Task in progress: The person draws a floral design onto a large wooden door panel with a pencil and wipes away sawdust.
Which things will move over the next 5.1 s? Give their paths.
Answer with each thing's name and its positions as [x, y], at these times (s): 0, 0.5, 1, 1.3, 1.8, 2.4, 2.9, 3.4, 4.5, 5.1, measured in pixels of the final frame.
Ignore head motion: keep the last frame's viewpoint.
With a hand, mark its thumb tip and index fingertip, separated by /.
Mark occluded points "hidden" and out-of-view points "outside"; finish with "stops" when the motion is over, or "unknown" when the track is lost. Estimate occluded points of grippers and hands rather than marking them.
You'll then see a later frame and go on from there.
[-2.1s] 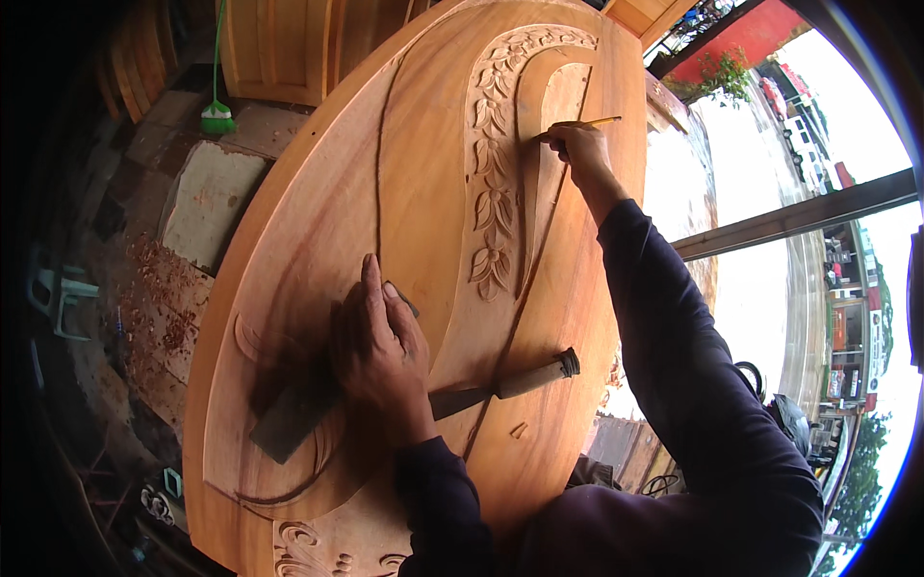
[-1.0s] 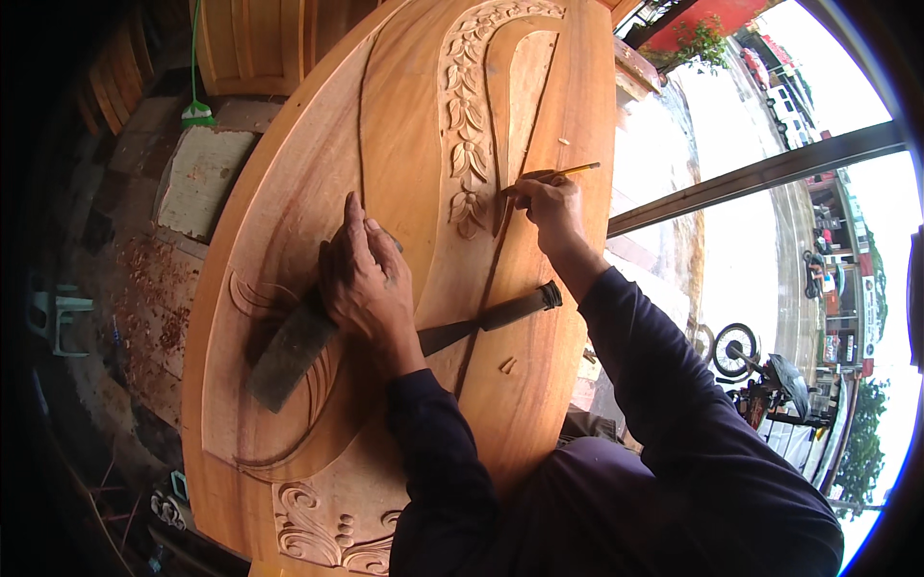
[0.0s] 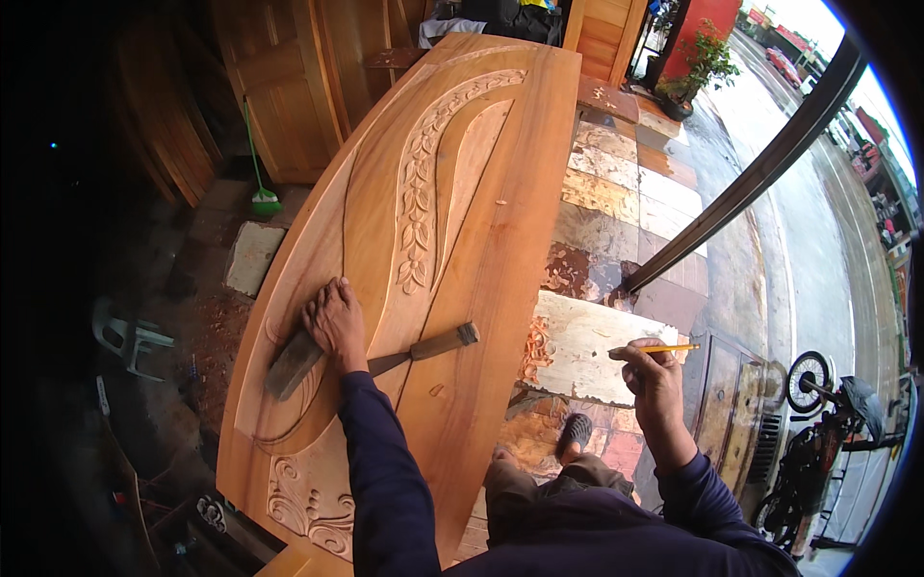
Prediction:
yellow pencil: [654, 349] [740, 378] [755, 365] [741, 304] [689, 227] [644, 187] [628, 227] [599, 258] [522, 300] [486, 377]
left hand: [339, 282]/[328, 282] [590, 350]/[577, 323] [592, 347]/[570, 319] [587, 354]/[567, 328] [584, 358]/[559, 336] [574, 361]/[545, 341] [581, 346]/[551, 327] [576, 352]/[545, 336] outside [375, 569]/[363, 564]
right hand: [630, 351]/[632, 346] [729, 372]/[730, 369] [746, 356]/[746, 355] [731, 301]/[730, 301] [680, 231]/[679, 230] [633, 197]/[633, 196] [613, 236]/[611, 234] [585, 267]/[582, 265] [498, 297]/[494, 294] [459, 370]/[461, 367]

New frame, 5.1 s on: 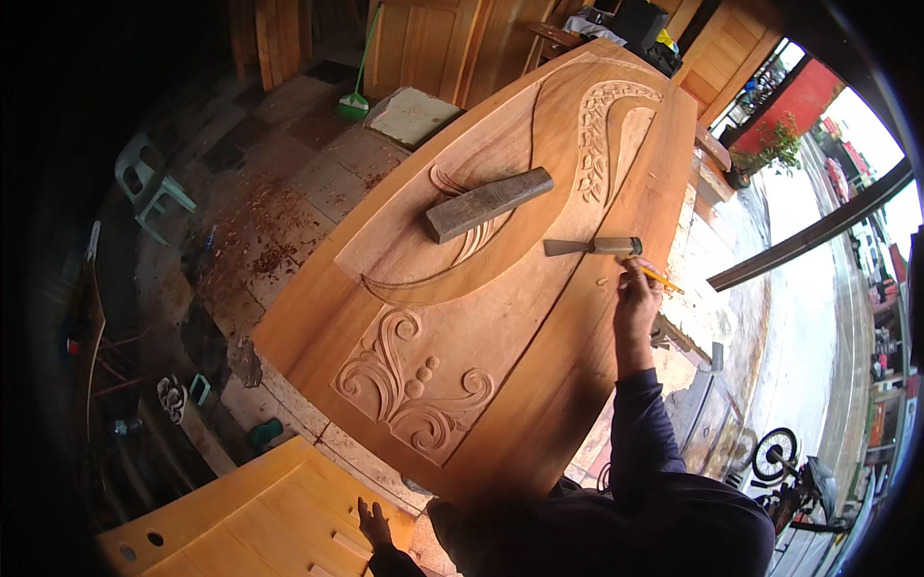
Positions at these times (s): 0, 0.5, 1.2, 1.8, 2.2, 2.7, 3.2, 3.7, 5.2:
yellow pencil: [653, 274] [573, 328] [566, 336] [390, 242] [398, 247] [398, 261] [484, 144] [506, 166] [498, 121]
left hand: [377, 504]/[360, 497] [380, 509]/[373, 499] [291, 436]/[290, 434] [259, 365]/[260, 363] [250, 289]/[250, 291] [280, 248]/[284, 249] [285, 187]/[282, 194] [346, 119]/[344, 122] [633, 111]/[641, 117]
right hand: [630, 265]/[632, 263] [547, 316]/[551, 315] [545, 320]/[549, 321] [373, 231]/[377, 231] [382, 234]/[388, 237] [384, 245]/[389, 249] [481, 134]/[484, 137] [509, 157]/[513, 162] [505, 127]/[507, 130]

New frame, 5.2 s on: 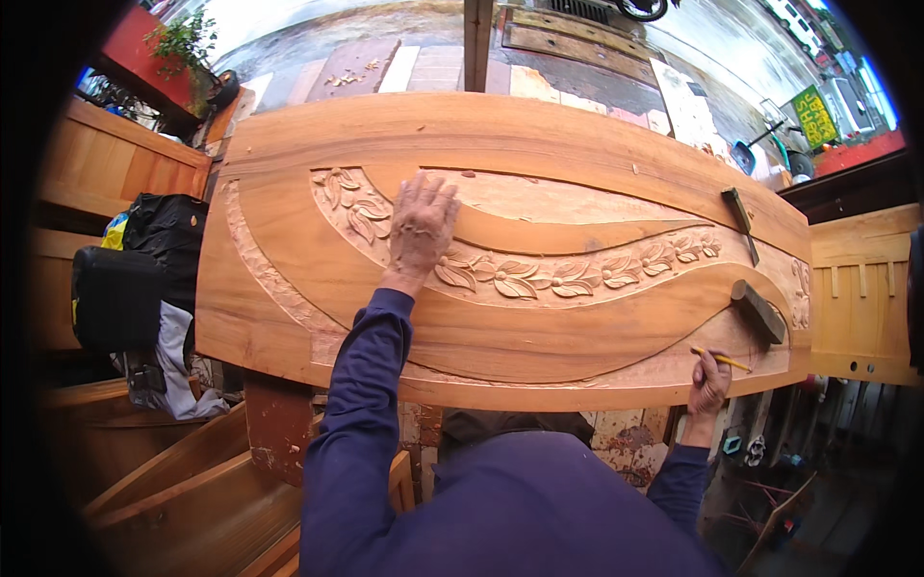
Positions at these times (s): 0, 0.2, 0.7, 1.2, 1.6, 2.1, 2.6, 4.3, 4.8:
yellow pencil: [722, 359] [686, 281] [562, 189] [561, 189] [557, 188] [540, 184] [481, 143] [454, 142] [455, 147]
left hand: [454, 205]/[447, 188] [527, 248]/[532, 227] [334, 241]/[304, 222] unknown
right hand: [705, 353]/[710, 348] [665, 287]/[668, 281] [559, 225]/[558, 221] [554, 219]/[554, 217] [552, 220]/[552, 217] [535, 218]/[536, 217] [460, 169]/[460, 169] [428, 157]/[429, 157] [435, 172]/[438, 173]

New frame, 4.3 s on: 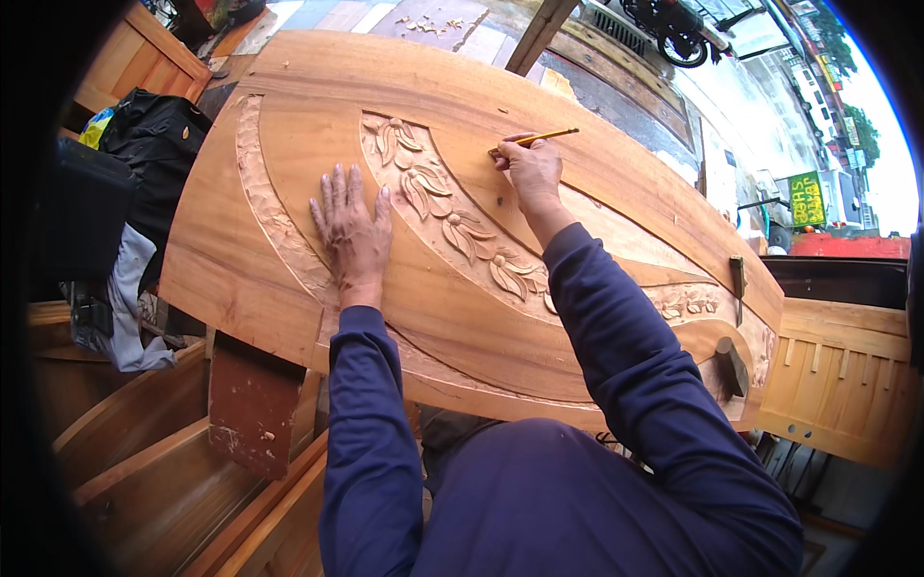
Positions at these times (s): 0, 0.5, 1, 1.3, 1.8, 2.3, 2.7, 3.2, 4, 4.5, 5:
yellow pencil: [534, 138] [536, 145] [552, 171] [571, 189] [600, 210] [606, 208] [603, 210] [608, 210] [616, 204] [680, 368] [656, 371]
right hand: [501, 144]/[501, 144] [507, 163]/[508, 164] [530, 196]/[530, 195] [552, 217]/[554, 217] [586, 241]/[588, 239] [587, 241]/[588, 239] [590, 242]/[592, 241] [595, 243]/[595, 241] [593, 223]/[589, 221] [671, 354]/[677, 345] [661, 357]/[666, 348]

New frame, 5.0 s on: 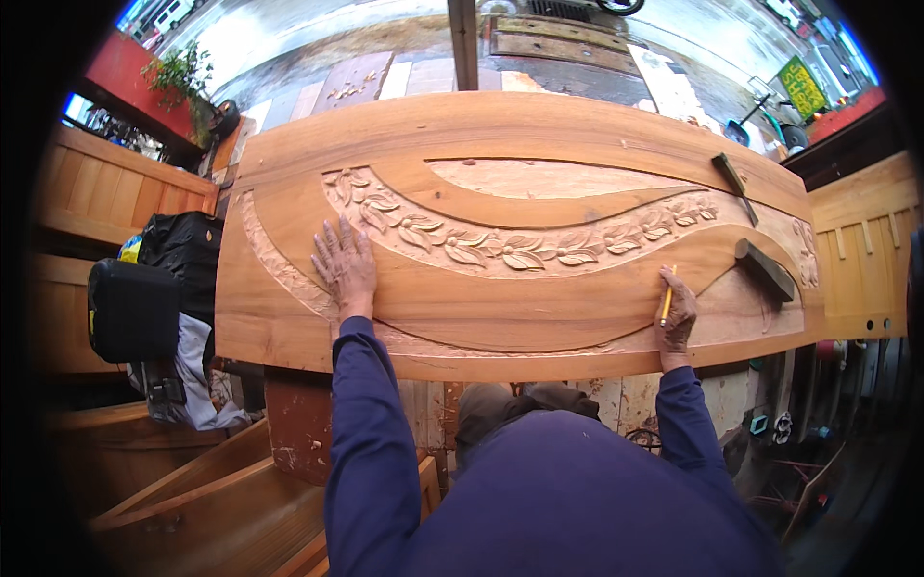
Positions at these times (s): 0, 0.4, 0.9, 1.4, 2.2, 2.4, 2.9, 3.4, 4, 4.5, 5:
yellow pencil: [667, 299] [643, 291] [643, 280] [653, 333] [662, 339] [662, 336] [658, 334] stops
left hand: [363, 235]/[339, 218] [374, 264]/[351, 244] [432, 307]/[410, 282] [504, 366]/[498, 335] [552, 384]/[562, 360] [552, 386]/[565, 362] [564, 381]/[570, 355] [555, 375]/[566, 352] stops
right hand: [666, 283]/[667, 270] [652, 281]/[646, 261] [649, 276]/[642, 251] [654, 322]/[652, 300] [661, 316]/[663, 297] [663, 317]/[665, 298] [654, 314]/[658, 295] stops

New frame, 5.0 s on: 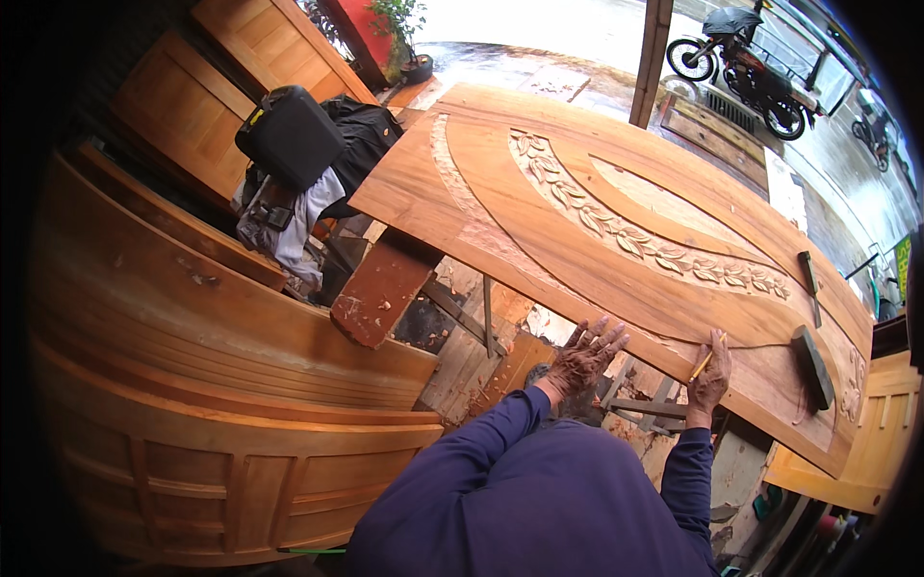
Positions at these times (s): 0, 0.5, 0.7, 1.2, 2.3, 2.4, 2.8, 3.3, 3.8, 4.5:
yellow pencil: [704, 362] [703, 363] [703, 363] [700, 362] [697, 362] [701, 364] [641, 417] [645, 325] [767, 367] hidden
dark wooden block mallet: [813, 368] [813, 368] [813, 368] [813, 368] [813, 368] [813, 368] [813, 368] [813, 368] [813, 368] [785, 372]
left hand: [608, 357]/[625, 336] [607, 358]/[625, 336] [607, 358]/[624, 336] [609, 355]/[624, 335] [492, 437]/[494, 431] [495, 428]/[495, 421] [645, 432]/[668, 405] [652, 332]/[650, 321] [767, 374]/[772, 366] [762, 357]/[776, 344]

